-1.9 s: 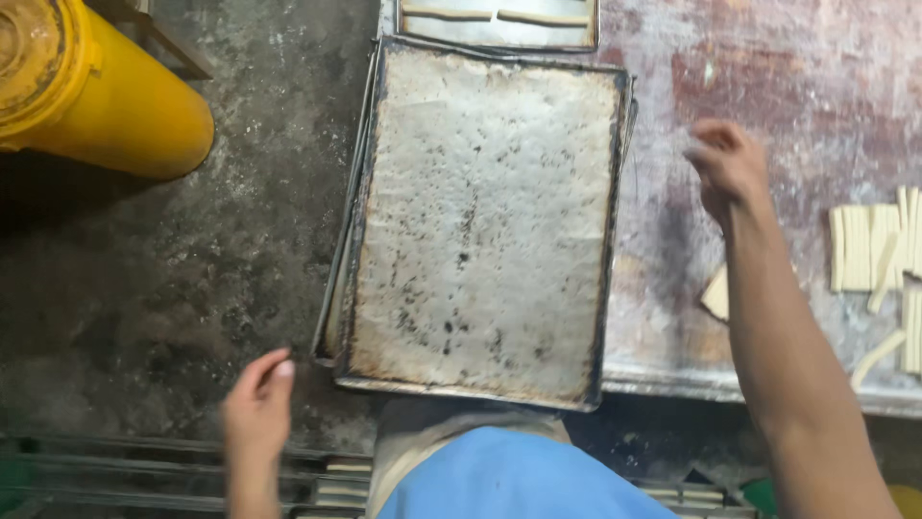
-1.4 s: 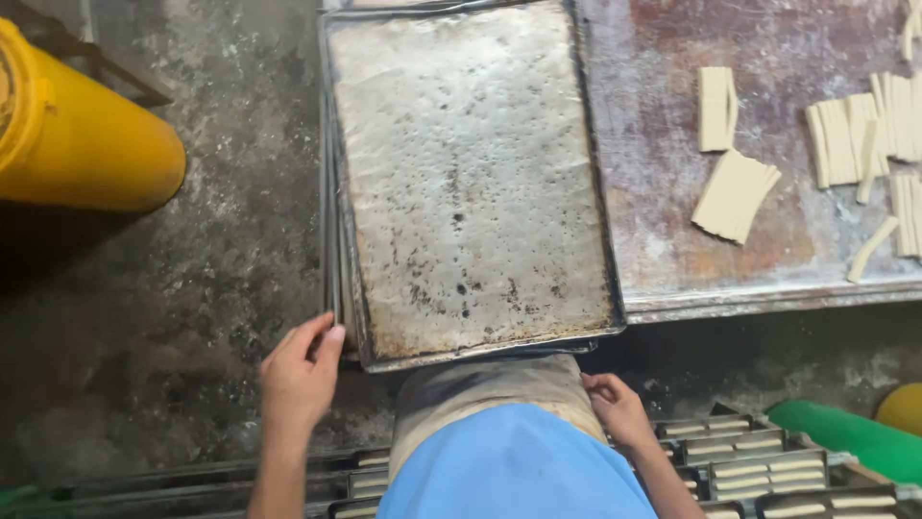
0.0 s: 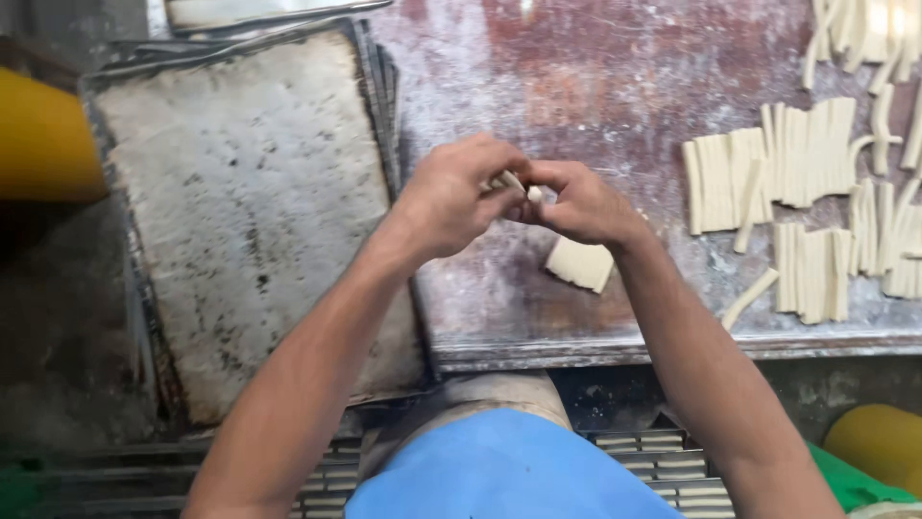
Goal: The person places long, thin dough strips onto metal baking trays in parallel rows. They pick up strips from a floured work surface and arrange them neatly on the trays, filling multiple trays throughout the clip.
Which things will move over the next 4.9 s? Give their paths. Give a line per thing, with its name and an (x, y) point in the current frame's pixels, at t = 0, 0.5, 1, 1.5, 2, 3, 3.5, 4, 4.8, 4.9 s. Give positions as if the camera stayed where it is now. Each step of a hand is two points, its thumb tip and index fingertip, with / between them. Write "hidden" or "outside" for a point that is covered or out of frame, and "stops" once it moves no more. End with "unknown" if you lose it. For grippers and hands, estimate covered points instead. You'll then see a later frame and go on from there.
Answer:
small bunch of dough strips: (519, 187) (405, 319) (417, 317) (422, 275) (405, 203) hidden hidden hidden hidden hidden
dough strip: hidden hidden hidden hidden hidden hidden (442, 312) (443, 313) (482, 476) (466, 480)
dough strip: hidden hidden hidden hidden (368, 272) (350, 277) stops
left hand: (517, 196)/(531, 169) (372, 308)/(371, 285) (381, 311)/(373, 270) (351, 284)/(342, 264) (314, 277)/(293, 260) (356, 384)/(354, 383) (437, 314)/(426, 311) (443, 302)/(438, 301) (464, 492)/(472, 492) (424, 506)/(444, 487)
right hand: (502, 216)/(502, 202) (396, 320)/(400, 310) (410, 314)/(413, 309) (416, 273)/(418, 263) (401, 208)/(401, 196) (379, 439)/(394, 437) (467, 398)/(470, 402) (439, 415)/(437, 410) (488, 479)/(481, 456) (473, 495)/(469, 472)

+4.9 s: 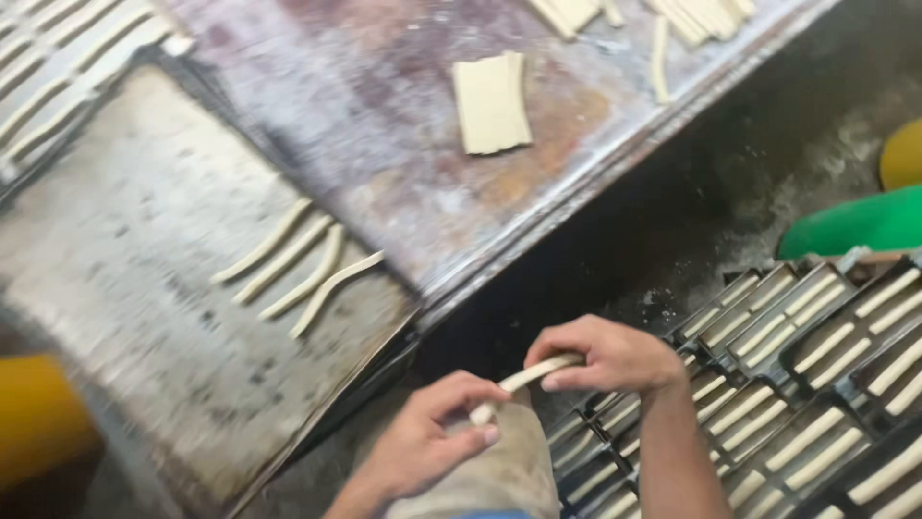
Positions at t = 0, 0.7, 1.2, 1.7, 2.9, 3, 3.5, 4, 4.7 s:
dough strip: (524, 378) (385, 317) (391, 321) (391, 321) (351, 327) (349, 331) (316, 336) stops
dough strip: (329, 285) (329, 285) (321, 283) (323, 307) stops
dough strip: (265, 245) (265, 245) (265, 245) (265, 245) (265, 245) (265, 245) (265, 245) (265, 245) (245, 234)
left hand: (498, 430)/(508, 400) (359, 352)/(355, 344) (331, 313)/(323, 311) (329, 342)/(320, 336) (341, 359)/(340, 356) (347, 369)/(341, 361) (302, 320)/(301, 315) (273, 292)/(276, 288) (253, 272)/(241, 262)
right hand: (541, 387)/(529, 377) (423, 301)/(405, 290) (392, 263)/(383, 253) (397, 274)/(385, 265) (411, 296)/(397, 285) (416, 291)/(398, 285) (362, 250)/(347, 242) (347, 219)/(329, 212) (317, 194)/(292, 186)

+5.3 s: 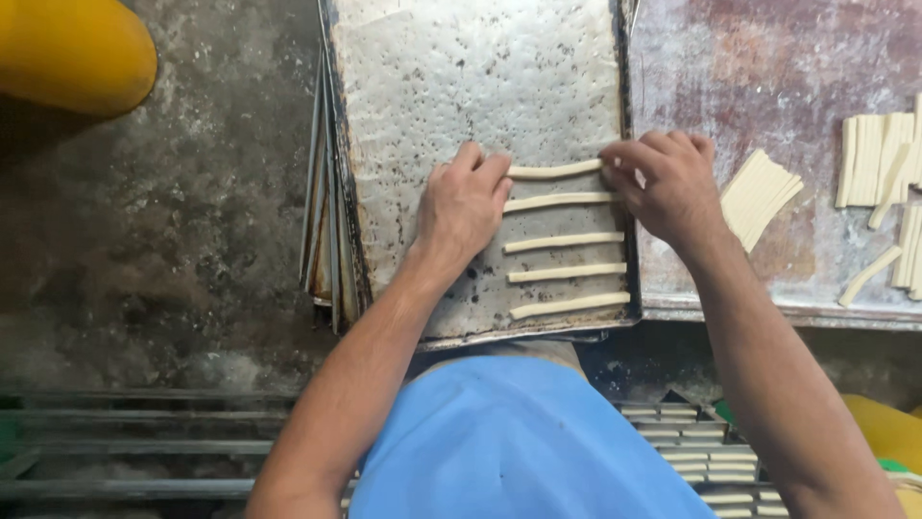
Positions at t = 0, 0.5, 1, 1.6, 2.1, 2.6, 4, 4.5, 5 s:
wide bunch of dough strips: (758, 198) (758, 198) (758, 198) (726, 208) (761, 201) (643, 135) (627, 45) hidden hidden
dough strip: hidden hidden hidden hidden hidden hidden (580, 73) (554, 80) (554, 80)
left hand: (509, 184)/(506, 171) (521, 216)/(516, 208) (597, 195)/(599, 186) (730, 183)/(739, 166) (780, 191)/(780, 173) (593, 125)/(582, 110) (526, 71)/(525, 71) (552, 16)/(556, 14) (507, 77)/(499, 66)
right hand: (608, 176)/(609, 157) (607, 205)/(603, 194) (714, 188)/(711, 178) (729, 229)/(743, 203) (726, 218)/(726, 203) (649, 100)/(630, 102) (641, 5)/(633, 6) (565, 38)/(569, 2) (592, 86)/(590, 60)

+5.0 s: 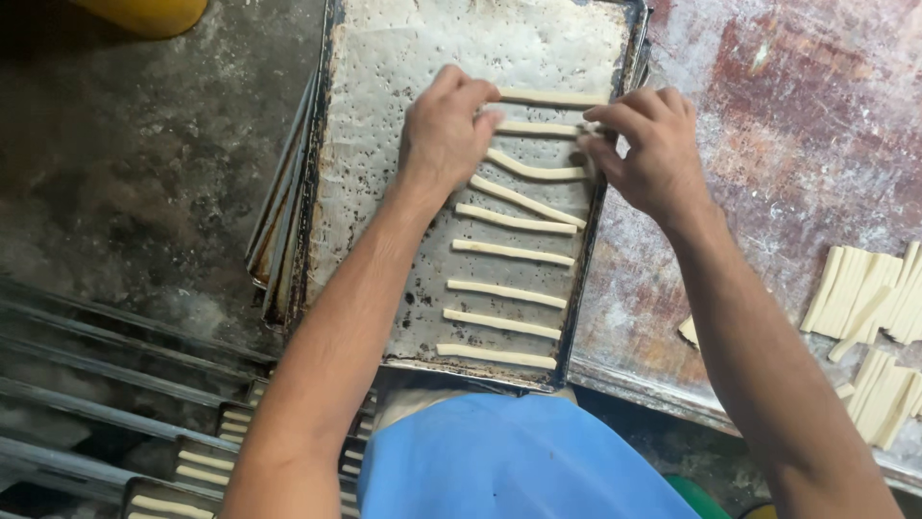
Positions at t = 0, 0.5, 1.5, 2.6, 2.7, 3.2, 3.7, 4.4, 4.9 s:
thin bunch of dough strips: (690, 332) (690, 332) (690, 332) (690, 332) (690, 332) (690, 332) (690, 332) (739, 307) (724, 117)
left hand: (501, 115)/(498, 101) (487, 158)/(490, 156) (483, 187)/(482, 181) (490, 168)/(489, 148) (492, 149)/(495, 140) (501, 98)/(493, 98) (662, 197)/(660, 189) (729, 347)/(745, 337) (644, 90)/(643, 80)
right hand: (583, 145)/(589, 120) (578, 180)/(584, 165) (581, 203)/(580, 191) (581, 181)/(587, 158) (582, 168)/(590, 157) (597, 107)/(600, 108) (720, 275)/(728, 263) (664, 344)/(689, 323) (699, 97)/(675, 98)

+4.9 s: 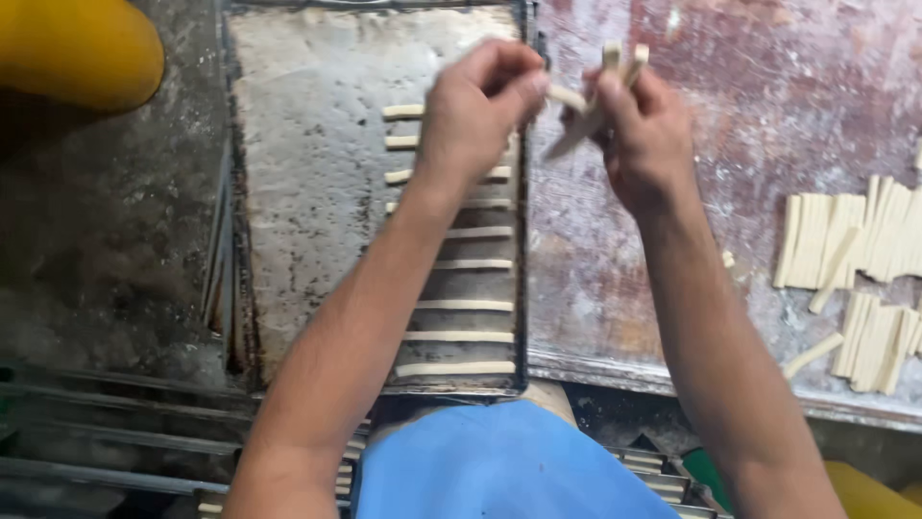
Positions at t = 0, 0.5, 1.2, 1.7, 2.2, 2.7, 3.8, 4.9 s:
thin bunch of dough strips: (605, 98) (522, 23) hidden hidden hidden hidden hidden hidden
dough strip: (566, 98) (461, 81) (461, 81) (461, 81) (454, 82) (435, 79) stops
dough strip: hidden hidden (455, 7) (450, 23) (447, 25) (444, 18) stops
dough strip: hidden hidden hidden hidden hidden hidden (666, 304) (316, 107)
left hand: (545, 80)/(542, 71) (433, 41)/(428, 36) outside (399, 12)/(392, 13) (425, 87)/(411, 74) (392, 47)/(393, 54) (712, 266)/(712, 264) (263, 99)/(246, 85)
right hand: (602, 77)/(583, 81) (554, 5)/(549, 15) (467, 7)/outside (510, 26)/(507, 17) (504, 102)/(506, 73) (504, 56)/(515, 35) (682, 312)/(698, 298) (374, 66)/(375, 22)

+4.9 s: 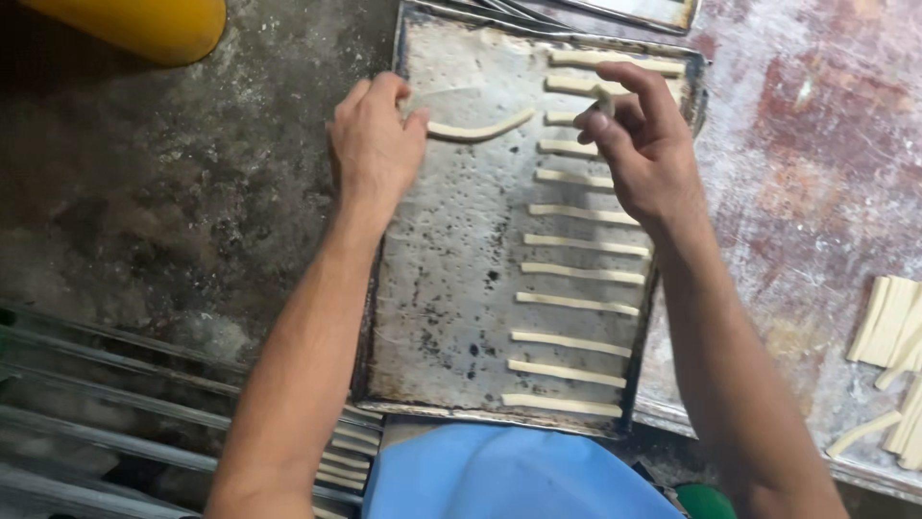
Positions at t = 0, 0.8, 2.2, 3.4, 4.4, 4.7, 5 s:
dough strip: (477, 131) (478, 98) stops
dough strip: (605, 107) (479, 46) (473, 49) (473, 49) (473, 49) (473, 49) hidden
dough strip: hidden hidden hidden (817, 300) (493, 123) (493, 123) hidden
left hand: (424, 114)/(409, 98) (435, 28)/(433, 41) (663, 170)/(666, 159) (770, 277)/(778, 264) (481, 122)/(483, 114) (745, 235)/(748, 225) (836, 306)/(840, 293)
right hand: (588, 116)/(597, 73) (529, 50)/(533, 49) (718, 221)/(715, 210) (794, 312)/(803, 291) (671, 182)/(674, 167) (876, 333)/outside (837, 331)/(869, 326)

